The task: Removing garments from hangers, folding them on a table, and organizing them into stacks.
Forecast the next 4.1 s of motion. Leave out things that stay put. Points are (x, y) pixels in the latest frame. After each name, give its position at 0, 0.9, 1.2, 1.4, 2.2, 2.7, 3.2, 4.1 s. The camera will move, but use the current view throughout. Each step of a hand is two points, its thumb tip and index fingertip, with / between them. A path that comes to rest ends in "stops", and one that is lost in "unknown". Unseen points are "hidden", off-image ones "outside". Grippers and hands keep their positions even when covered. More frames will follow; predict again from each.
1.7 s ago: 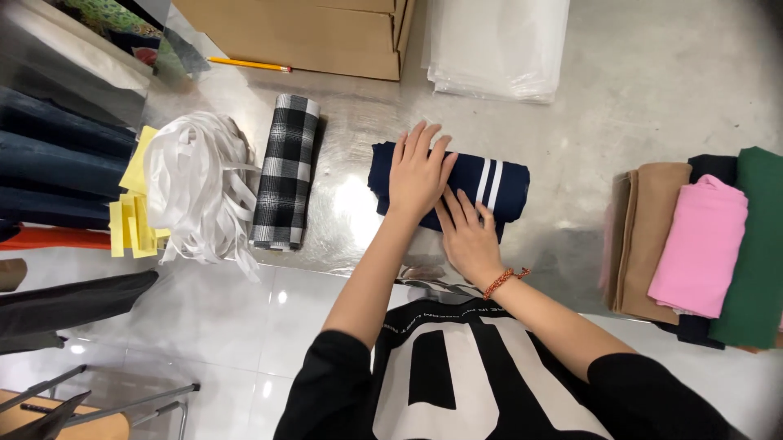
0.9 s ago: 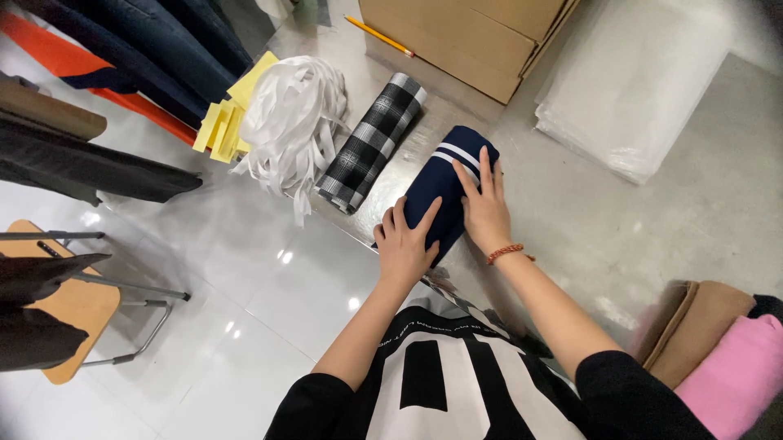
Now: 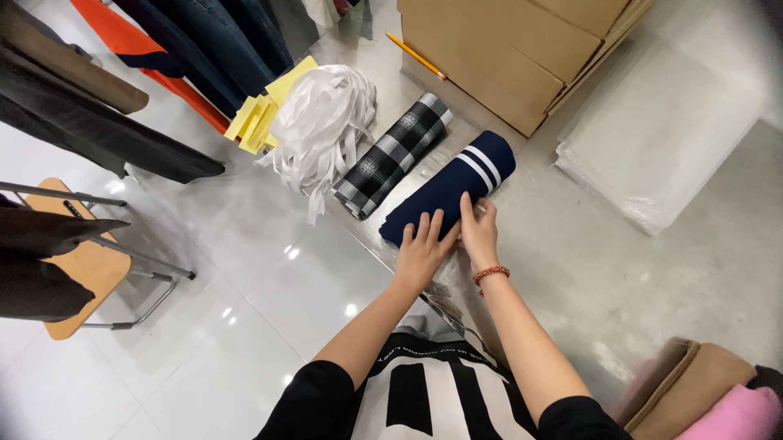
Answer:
rolled navy garment with white stripes: (448, 187) (428, 171) (424, 172) (426, 174) (417, 184) stops
orange polo shirt with navy collar: (144, 55) (144, 55) (144, 55) (144, 55) (144, 55) (144, 55) outside outside
left hand: (441, 231)/(459, 221) (432, 226)/(443, 214) (419, 260)/(429, 241) (378, 260)/(386, 243) (112, 183)/(86, 146) (97, 55)/outside outside (12, 32)/outside
right hand: (462, 191)/(480, 199) (433, 184)/(449, 177) (427, 193)/(462, 183) (403, 202)/(435, 173) (93, 120)/(89, 89) outside outside (2, 24)/(2, 24)

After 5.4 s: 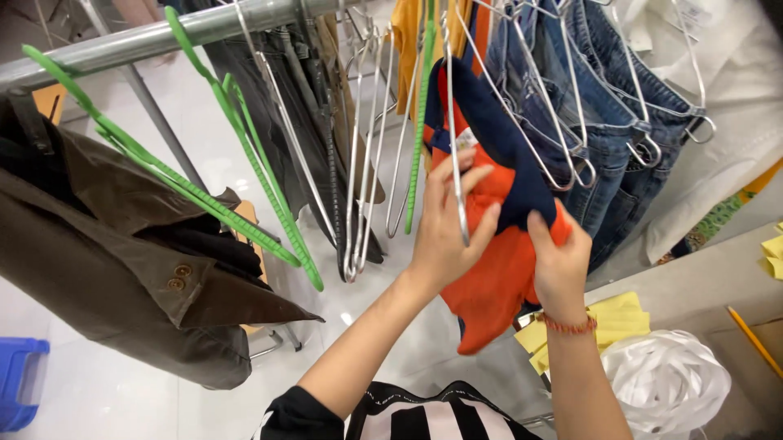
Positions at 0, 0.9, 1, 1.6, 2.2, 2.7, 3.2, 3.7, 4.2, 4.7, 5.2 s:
orange polo shirt with navy collar: (502, 232) (479, 301) (479, 317) outside outside outside outside outside outside outside outside
left hand: (495, 202)/(488, 166) (481, 221)/(480, 218) (482, 254)/(481, 246) (440, 437)/(466, 420) outside outside outside outside outside outside outside
right hand: (529, 210)/(530, 205) (497, 248)/(495, 244) (495, 274)/(497, 266) outside outside unknown

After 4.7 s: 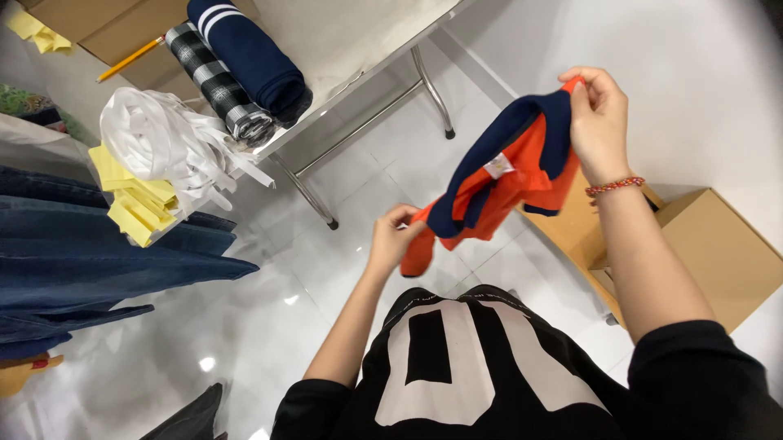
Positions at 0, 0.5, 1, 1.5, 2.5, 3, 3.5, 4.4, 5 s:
orange polo shirt with navy collar: (504, 177) (469, 190) (479, 178) (572, 175) (670, 175) (756, 205) (744, 201) (701, 152) (705, 176)
left hand: (427, 220)/(426, 221) (387, 206)/(379, 211) (431, 220)/(430, 224) (481, 202)/(484, 179) (556, 148)/(555, 152) (675, 183)/(674, 181) (667, 187)/(660, 182) (697, 112)/(683, 99) (677, 132)/(670, 113)
right hand: (577, 82)/(560, 80) (538, 91)/(527, 90) (582, 80)/(566, 75) (682, 81)/(668, 74) (782, 102)/(773, 114) outside outside (725, 93)/(732, 81) (735, 150)/(718, 134)

